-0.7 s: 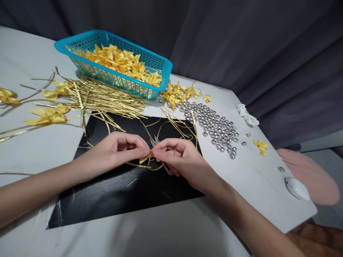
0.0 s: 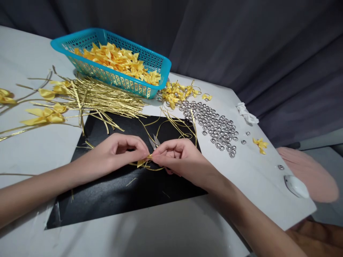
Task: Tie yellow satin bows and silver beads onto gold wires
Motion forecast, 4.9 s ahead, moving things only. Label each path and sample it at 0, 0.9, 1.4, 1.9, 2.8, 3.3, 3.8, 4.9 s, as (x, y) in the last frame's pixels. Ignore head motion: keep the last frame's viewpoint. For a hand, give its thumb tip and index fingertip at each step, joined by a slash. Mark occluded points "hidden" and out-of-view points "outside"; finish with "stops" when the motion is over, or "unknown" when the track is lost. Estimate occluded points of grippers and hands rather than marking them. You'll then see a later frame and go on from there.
yellow satin bow with gold wire: (147, 158) (148, 154) (148, 156) (147, 156) (147, 155) (146, 156) (145, 150) (145, 152)
left hand: (150, 154)/(148, 163) (152, 155)/(151, 154) (153, 159)/(146, 156) (150, 158)/(142, 157) (152, 156)/(142, 155) (150, 159)/(142, 168) (152, 151)/(145, 160) (150, 152)/(142, 164)
right hand: (147, 164)/(153, 162) (154, 156)/(156, 158) (153, 155)/(153, 161) (155, 154)/(154, 163) (154, 152)/(154, 160) (153, 155)/(153, 162) (154, 152)/(154, 156) (156, 156)/(151, 159)

